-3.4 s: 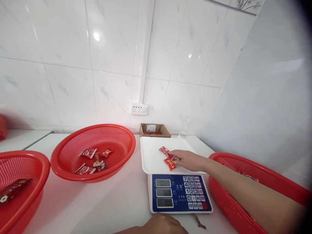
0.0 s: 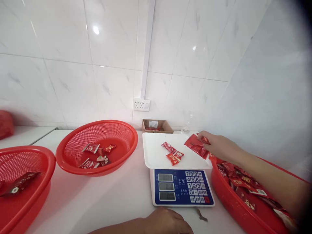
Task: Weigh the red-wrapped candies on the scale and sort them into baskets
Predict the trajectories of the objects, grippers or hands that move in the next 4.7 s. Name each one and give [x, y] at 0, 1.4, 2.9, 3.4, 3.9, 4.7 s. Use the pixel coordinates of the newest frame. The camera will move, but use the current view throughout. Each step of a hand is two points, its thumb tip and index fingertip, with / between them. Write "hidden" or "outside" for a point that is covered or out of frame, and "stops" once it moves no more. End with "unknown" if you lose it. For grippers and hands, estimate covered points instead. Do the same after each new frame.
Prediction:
large dark red snack packet: [197, 146] [180, 149] stops
small red candy with cartoon face: hidden hidden hidden hidden [203, 149] [215, 145]

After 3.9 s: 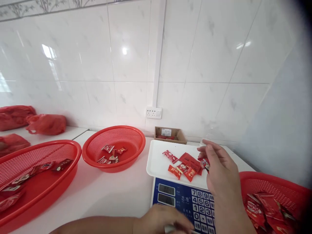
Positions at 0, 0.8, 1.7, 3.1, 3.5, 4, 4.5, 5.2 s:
small red candy with cartoon face: [205, 164] [223, 162] [228, 164] [235, 166] [235, 166] [209, 159] [198, 167] [169, 150]
right hand: [208, 143]/[204, 141] [228, 148]/[232, 145] [234, 149]/[232, 145] [240, 149]/[240, 146] [239, 149]/[240, 147] [220, 144]/[204, 138] [197, 148]/[199, 168] [227, 147]/[214, 164]

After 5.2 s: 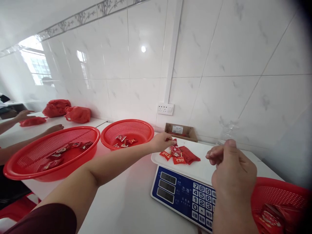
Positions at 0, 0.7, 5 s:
left hand: [177, 141]/[173, 145] [176, 148]/[174, 141] [226, 177]/[217, 178]
right hand: [227, 139]/[212, 154] [221, 138]/[207, 151] [255, 147]/[238, 157]

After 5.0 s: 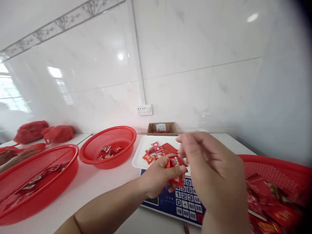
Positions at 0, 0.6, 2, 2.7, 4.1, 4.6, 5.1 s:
handful of red-wrapped candies: [175, 170] [136, 160] [126, 143] [129, 147] [140, 155] stops
left hand: [183, 167]/[182, 169] [138, 165]/[147, 166] [124, 134]/[129, 141] [129, 137]/[133, 145] [138, 149]/[143, 157] [136, 145]/[139, 154] [136, 144]/[142, 154]
right hand: [184, 135]/[177, 147] [133, 159]/[134, 153] [161, 158]/[159, 158] [148, 159]/[146, 158] [144, 144]/[154, 158] [142, 146]/[151, 159] [142, 149]/[149, 162]

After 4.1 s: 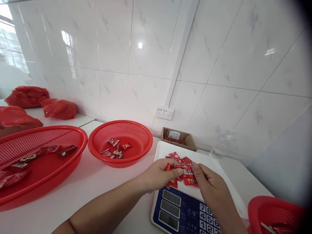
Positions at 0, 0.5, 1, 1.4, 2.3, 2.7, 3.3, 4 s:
orange-red candy with yellow lettering: [175, 173] [175, 173] [175, 173] [175, 173] [175, 173] [175, 173] [180, 175] [185, 179]
handful of red-wrapped candies: [179, 173] [178, 172] [177, 170] [162, 154] [163, 156] [163, 156] [164, 157] [167, 161]
left hand: [188, 169]/[180, 174] [183, 162]/[175, 170] [183, 161]/[179, 171] [163, 140]/[166, 149] [165, 142]/[167, 150] [165, 142]/[167, 150] [166, 142]/[169, 152] [171, 147]/[172, 156]
right hand: [190, 162]/[195, 180] [188, 164]/[192, 182] [185, 167]/[187, 183] [190, 177]/[187, 172] [189, 173]/[184, 166] [193, 180]/[187, 176] [181, 173]/[176, 172] [187, 166]/[185, 160]

